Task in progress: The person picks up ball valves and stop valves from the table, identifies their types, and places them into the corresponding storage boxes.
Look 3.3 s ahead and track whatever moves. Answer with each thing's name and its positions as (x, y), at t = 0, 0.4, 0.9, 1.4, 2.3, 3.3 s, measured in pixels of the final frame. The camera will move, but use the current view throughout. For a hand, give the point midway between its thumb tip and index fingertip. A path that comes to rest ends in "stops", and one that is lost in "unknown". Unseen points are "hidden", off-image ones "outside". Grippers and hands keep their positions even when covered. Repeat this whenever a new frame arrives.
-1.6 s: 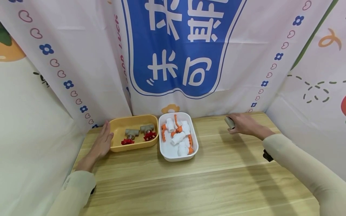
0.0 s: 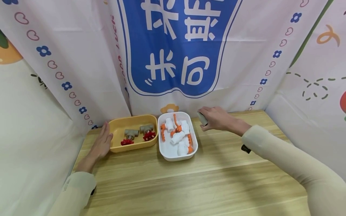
gray stop valve: (203, 118) (192, 120) (180, 120) (170, 120) (150, 122) (137, 125)
right hand: (195, 120) (184, 122) (173, 123) (162, 123) (144, 125) (132, 131)

